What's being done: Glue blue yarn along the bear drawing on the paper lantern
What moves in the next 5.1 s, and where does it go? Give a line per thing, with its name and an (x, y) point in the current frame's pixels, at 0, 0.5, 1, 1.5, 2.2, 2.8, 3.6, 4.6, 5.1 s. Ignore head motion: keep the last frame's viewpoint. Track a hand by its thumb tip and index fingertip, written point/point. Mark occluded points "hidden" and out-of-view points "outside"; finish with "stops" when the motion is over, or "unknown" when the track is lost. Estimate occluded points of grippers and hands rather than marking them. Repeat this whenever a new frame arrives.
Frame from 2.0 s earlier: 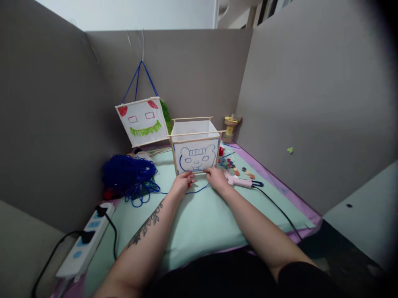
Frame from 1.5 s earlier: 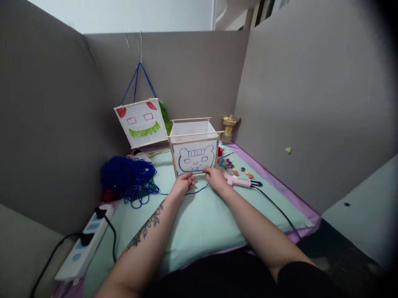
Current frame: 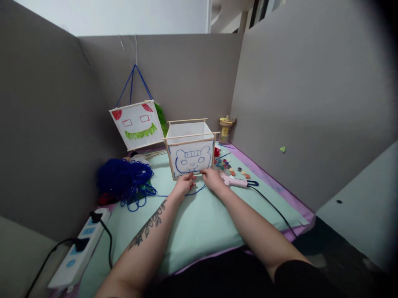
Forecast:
blue yarn strand: (196, 192) (196, 191) (201, 184) (201, 186) (202, 183) (202, 182) (203, 179) (201, 183) (203, 176)
left hand: (193, 184)/(195, 173) (195, 184)/(197, 174) (202, 176)/(201, 174) (201, 174)/(199, 171) (200, 179)/(201, 174) (201, 178)/(202, 172) (203, 178)/(205, 172) (195, 180)/(190, 173) (202, 177)/(202, 179)

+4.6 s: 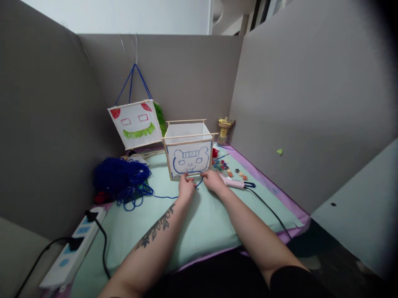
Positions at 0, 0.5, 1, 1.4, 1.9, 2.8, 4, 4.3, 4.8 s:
blue yarn strand: (198, 184) (200, 176) (201, 176) (193, 188) (193, 188) (193, 188) (193, 188) (198, 182) (196, 180)
pink hot glue gun: (231, 183) (231, 183) (231, 183) (231, 183) (226, 181) (224, 176) (206, 181) (220, 171) (216, 171)
long translucent glue stick: hidden hidden hidden hidden (236, 219) (227, 193) (234, 201) (254, 170) (243, 166)
left hand: (192, 181)/(188, 173) (199, 177)/(199, 180) (200, 173)/(199, 179) (216, 194)/(216, 195) (234, 218)/(240, 215) (240, 227)/(247, 225) (220, 193)/(228, 189) (194, 177)/(192, 176) (186, 187)/(186, 185)
right hand: (205, 178)/(200, 176) (203, 179)/(200, 179) (207, 169)/(201, 167) (232, 161)/(225, 154) (239, 182)/(235, 180) (229, 184)/(225, 176) (216, 192)/(212, 188) (220, 183)/(219, 179) (214, 180)/(214, 179)

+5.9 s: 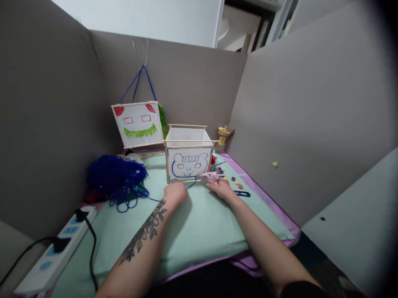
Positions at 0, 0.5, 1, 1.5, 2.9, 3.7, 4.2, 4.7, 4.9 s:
pink hot glue gun: (211, 177) (213, 177) (214, 177) (217, 177) (221, 176) (222, 175) (221, 174) (209, 194) (210, 195)
long translucent glue stick: (235, 175) (236, 175) (238, 177) (241, 178) (247, 182) (247, 183) (246, 186) (233, 203) (229, 211)
left hand: (182, 190)/(181, 190) (182, 190)/(181, 190) (182, 190)/(181, 190) (182, 190)/(181, 189) (183, 191)/(182, 191) (183, 191)/(182, 191) (184, 192)/(182, 191) (183, 179)/(183, 181) (184, 176)/(185, 179)
right hand: (207, 185)/(208, 184) (208, 185)/(208, 184) (210, 185)/(210, 182) (212, 185)/(212, 182) (216, 182)/(216, 179) (216, 180)/(217, 177) (216, 179)/(220, 174) (210, 200)/(207, 196) (210, 200)/(205, 192)

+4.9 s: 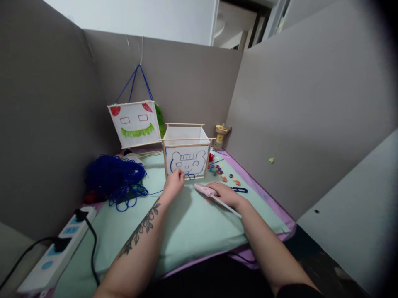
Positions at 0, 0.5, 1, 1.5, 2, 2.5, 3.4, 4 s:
blue yarn strand: (188, 175) (199, 176) (203, 186) (202, 186) (202, 187) (196, 191) stops
long translucent glue stick: (227, 207) (218, 223) stops
left hand: (182, 174)/(183, 177) (203, 183)/(203, 184) (194, 183)/(194, 185) (195, 181)/(195, 179) (191, 177)/(191, 180) (182, 197)/(181, 196) (182, 196)/(181, 195) (188, 194)/(187, 195)
right hand: (208, 197)/(203, 190) (206, 176)/(208, 179) (206, 175)/(206, 174) (208, 172)/(206, 172) (207, 173)/(207, 172) (202, 179)/(197, 178) (201, 178)/(196, 175) (205, 178)/(199, 177)

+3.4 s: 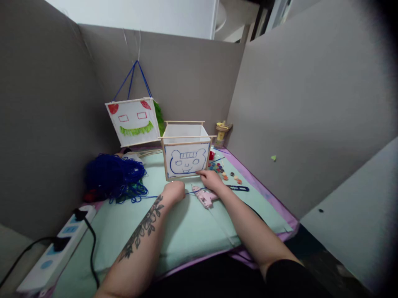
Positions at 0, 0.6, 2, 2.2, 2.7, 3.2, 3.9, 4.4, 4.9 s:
blue yarn strand: (196, 190) (199, 190) (206, 185) (207, 185) (207, 185) (204, 185) (206, 181) stops
left hand: (182, 195)/(181, 194) (188, 193)/(187, 194) (194, 192)/(191, 192) stops
right hand: (202, 176)/(196, 173) (205, 176)/(199, 176) (231, 164)/(232, 167) (232, 169)/(233, 172) (228, 166)/(232, 169) (204, 181)/(208, 180) (210, 172)/(205, 170) (209, 172)/(204, 168) (208, 171)/(207, 168)

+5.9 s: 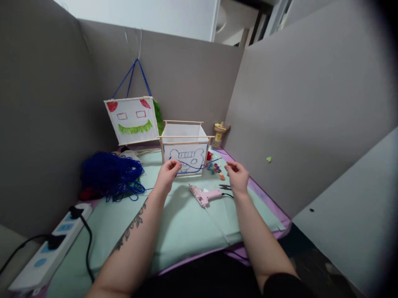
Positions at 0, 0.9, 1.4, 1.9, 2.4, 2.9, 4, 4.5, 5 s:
pink hot glue gun: (203, 196) (203, 196) (203, 196) (203, 196) (206, 185) (207, 182) (227, 174) (225, 174) (218, 178)
long translucent glue stick: (215, 223) (215, 223) (215, 223) (214, 223) (218, 213) (216, 210) (264, 186) (262, 184) (245, 154)
left hand: (184, 163)/(178, 166) (183, 163)/(178, 166) (182, 163)/(177, 166) (182, 162)/(177, 166) (182, 162)/(177, 165) (182, 163)/(177, 165) (187, 166)/(182, 161) (185, 177)/(180, 178) (188, 181)/(187, 182)
right hand: (226, 165)/(226, 163) (217, 166)/(226, 156) (235, 162)/(239, 156) (216, 200)/(206, 190) (212, 190)/(208, 182) (213, 188)/(208, 180) (230, 182)/(223, 183) (222, 181)/(222, 183) (221, 184)/(222, 185)

